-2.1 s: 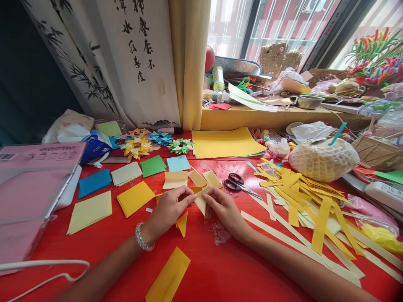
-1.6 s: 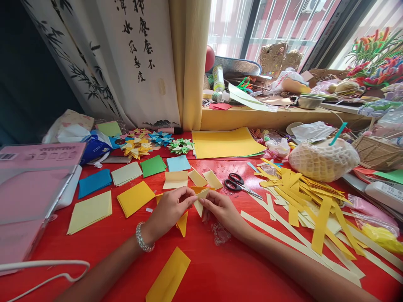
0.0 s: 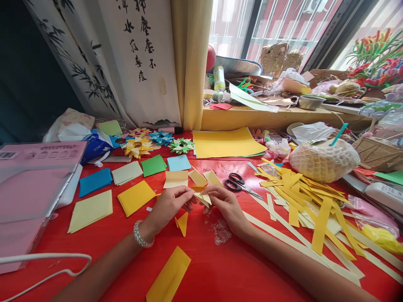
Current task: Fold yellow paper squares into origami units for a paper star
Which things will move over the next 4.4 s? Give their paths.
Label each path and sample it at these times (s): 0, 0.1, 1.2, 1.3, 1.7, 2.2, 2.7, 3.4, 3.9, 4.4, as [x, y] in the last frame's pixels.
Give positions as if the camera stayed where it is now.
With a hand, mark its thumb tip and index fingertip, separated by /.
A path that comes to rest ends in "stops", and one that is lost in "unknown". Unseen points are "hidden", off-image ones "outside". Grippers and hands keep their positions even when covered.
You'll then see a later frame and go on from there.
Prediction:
pale yellow origami unit: [203, 199] [203, 199] [200, 195] [200, 195] [198, 204] [194, 208] [194, 211] [195, 192] hidden hidden
bright yellow folded paper square: [160, 197] [160, 197] [160, 197] [160, 197] [160, 197] [160, 197] [160, 197] [177, 197] [192, 205] [195, 210]
left hand: [195, 191]/[199, 199] [196, 191]/[199, 200] [194, 193]/[196, 198] [194, 193]/[195, 198] [200, 199]/[198, 205] [199, 201]/[194, 213] [200, 199]/[192, 209] [181, 187]/[178, 189] [190, 193]/[193, 192] [195, 202]/[198, 203]
right hand: [208, 196]/[203, 195] [208, 196]/[203, 195] [200, 197]/[200, 203] [201, 197]/[200, 204] [197, 204]/[201, 214] [196, 209]/[201, 223] [195, 211]/[207, 225] [203, 195]/[208, 212] [199, 205]/[191, 199] [198, 208]/[192, 193]

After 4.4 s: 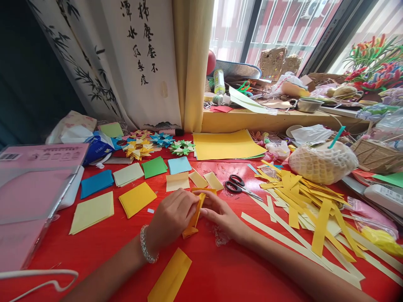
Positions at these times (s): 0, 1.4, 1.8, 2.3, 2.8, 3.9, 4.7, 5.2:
bright yellow folded paper square: [197, 211] [208, 212] [207, 211] [206, 211] [207, 211] [206, 210] [203, 217] [203, 215]
left hand: [196, 203]/[199, 204] [197, 211]/[204, 206] [197, 209]/[202, 205] [195, 210]/[201, 206] [195, 212]/[202, 209] [197, 210]/[200, 209] [198, 200]/[201, 193] [198, 196]/[197, 189]
right hand: [199, 209]/[193, 194] [207, 193]/[202, 194] [206, 196]/[198, 194] [207, 195]/[203, 198] [206, 195]/[202, 200] [204, 203]/[199, 199] [199, 210]/[194, 192] [199, 208]/[196, 190]

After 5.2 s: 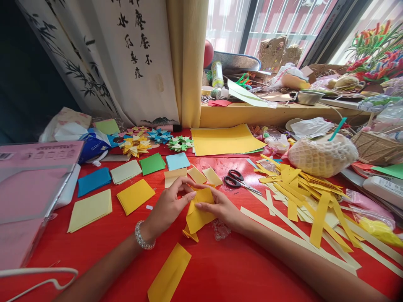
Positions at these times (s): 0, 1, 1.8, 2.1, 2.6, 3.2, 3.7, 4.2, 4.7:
bright yellow folded paper square: [201, 211] [202, 206] [202, 208] [201, 209] [200, 210] [201, 212] [202, 212] [199, 215] [203, 184]
left hand: [196, 192]/[195, 185] [196, 194]/[192, 202] [194, 187]/[191, 200] [193, 188]/[192, 197] [194, 190]/[193, 197] [195, 192]/[195, 198] [199, 201]/[199, 201] [198, 195]/[195, 202] [191, 185]/[191, 191]
right hand: [198, 204]/[194, 186] [204, 193]/[196, 184] [205, 196]/[195, 194] [205, 196]/[195, 197] [200, 195]/[194, 196] [199, 195]/[200, 207] [201, 194]/[207, 208] [198, 198]/[211, 208] [206, 187]/[201, 183]

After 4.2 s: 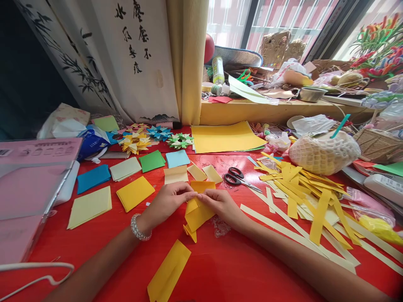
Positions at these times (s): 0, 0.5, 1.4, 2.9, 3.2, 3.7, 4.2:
bright yellow folded paper square: [199, 212] [202, 182] [200, 195] [198, 202] [199, 202] [200, 205] [202, 205]
left hand: [198, 193]/[195, 200] [191, 182]/[190, 188] [199, 190]/[196, 195] [193, 186]/[188, 196] [194, 187]/[192, 196] [196, 189]/[195, 195] [196, 191]/[195, 196]
right hand: [197, 195]/[211, 206] [206, 184]/[200, 180] [205, 188]/[198, 188] [206, 195]/[192, 191] [203, 195]/[193, 188] [201, 191]/[194, 194] [201, 191]/[196, 197]

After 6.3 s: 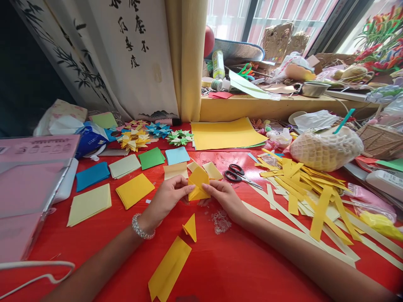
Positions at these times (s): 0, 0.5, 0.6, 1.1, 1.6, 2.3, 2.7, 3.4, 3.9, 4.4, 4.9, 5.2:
bright yellow folded paper square: [198, 184] [199, 191] [199, 191] [200, 193] [201, 193] [198, 188] [200, 187] [194, 184] [197, 198] [195, 193] [196, 189] [197, 188]
left hand: [197, 185]/[191, 192] [196, 185]/[196, 184] [196, 185]/[195, 178] [195, 184]/[198, 177] [191, 186]/[199, 183] [193, 181]/[193, 182] [196, 186]/[194, 184] [188, 179]/[193, 172] [195, 191]/[206, 176] [193, 186]/[198, 188] [195, 188]/[196, 191] [194, 186]/[195, 184]
right hand: [204, 185]/[200, 194] [205, 183]/[201, 189] [206, 182]/[200, 187] [207, 182]/[202, 183] [208, 181]/[202, 180] [206, 182]/[200, 178] [206, 184]/[200, 182] [200, 194]/[191, 188] [201, 190]/[200, 187] [202, 187]/[201, 191] [202, 187]/[201, 192] [203, 186]/[203, 190]

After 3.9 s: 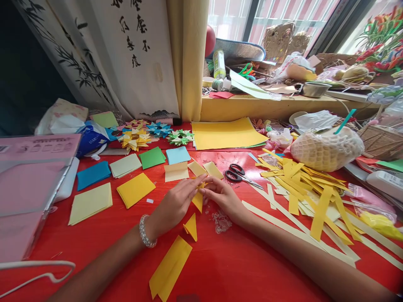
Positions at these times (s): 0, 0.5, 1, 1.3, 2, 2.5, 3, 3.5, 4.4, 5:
bright yellow folded paper square: [198, 198] [196, 192] [197, 189] [198, 187] [200, 186] [199, 185] [200, 186] [199, 186] [196, 189] [197, 189]
left hand: [196, 191]/[207, 175] [194, 186]/[199, 187] [196, 187]/[197, 191] [195, 185]/[196, 183] [195, 185]/[199, 183] [193, 185]/[197, 186] [194, 186]/[199, 184] [191, 189]/[200, 188] [197, 183]/[197, 191] [198, 187]/[198, 193]
right hand: [202, 189]/[201, 186] [203, 187]/[202, 191] [203, 187]/[202, 192] [204, 185]/[203, 189] [207, 183]/[207, 181] [208, 184]/[204, 182] [208, 184]/[204, 183] [208, 184]/[203, 185] stops

